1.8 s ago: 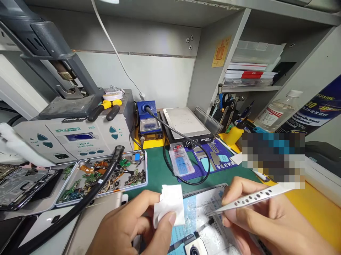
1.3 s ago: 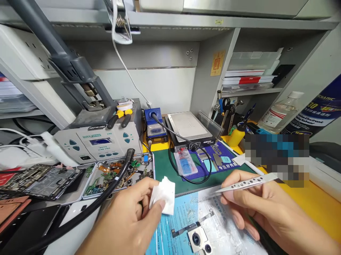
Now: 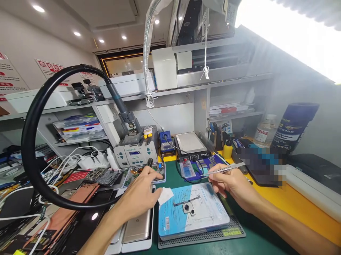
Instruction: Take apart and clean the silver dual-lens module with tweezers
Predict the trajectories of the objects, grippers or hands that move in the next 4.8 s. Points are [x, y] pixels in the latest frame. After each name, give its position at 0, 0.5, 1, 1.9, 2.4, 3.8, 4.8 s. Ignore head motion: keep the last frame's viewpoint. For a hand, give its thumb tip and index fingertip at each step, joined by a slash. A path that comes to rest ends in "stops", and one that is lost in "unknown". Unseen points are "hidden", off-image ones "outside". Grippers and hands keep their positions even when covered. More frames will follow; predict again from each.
perforated metal tweezers: [226, 169] [227, 169] [226, 169] [227, 169] [229, 169] [234, 180] [234, 180]
silver dual-lens camera module: [188, 208] [188, 208] [189, 208] [189, 208] [190, 195] [204, 189] [204, 190]
left hand: [162, 188]/[164, 182] [181, 206]/[178, 200] [182, 212]/[181, 207] [180, 212]/[180, 206] [180, 196]/[185, 195] [197, 190]/[202, 178] unknown
right hand: [208, 175]/[211, 177] [207, 170]/[208, 175] [207, 170]/[207, 174] [207, 171]/[210, 176] [212, 175]/[208, 171] [206, 183]/[211, 200] [206, 181]/[211, 198]

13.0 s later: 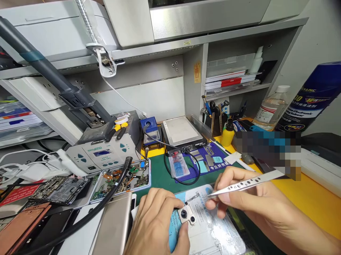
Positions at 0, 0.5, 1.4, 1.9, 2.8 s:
white cleaning wipe: [134, 214] [147, 214] [145, 214] [171, 237] [178, 232]
perforated metal tweezers: [244, 184] [239, 182] [243, 182] [224, 198] [207, 191]
left hand: [175, 222]/[183, 210] [139, 206]/[139, 201] [140, 202]/[147, 190] [175, 223]/[173, 201] [182, 216]/[187, 234]
right hand: [218, 190]/[222, 196] [217, 186]/[222, 197] [213, 185]/[208, 189] [201, 220]/[189, 216] [193, 226]/[184, 221]

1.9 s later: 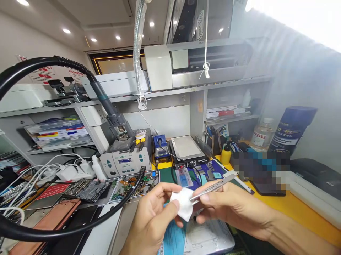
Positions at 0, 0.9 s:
perforated metal tweezers: [213, 187] [204, 186]
left hand: [186, 198]/[183, 191] [188, 203]/[191, 216]
right hand: [200, 198]/[193, 198] [195, 205]/[190, 204]

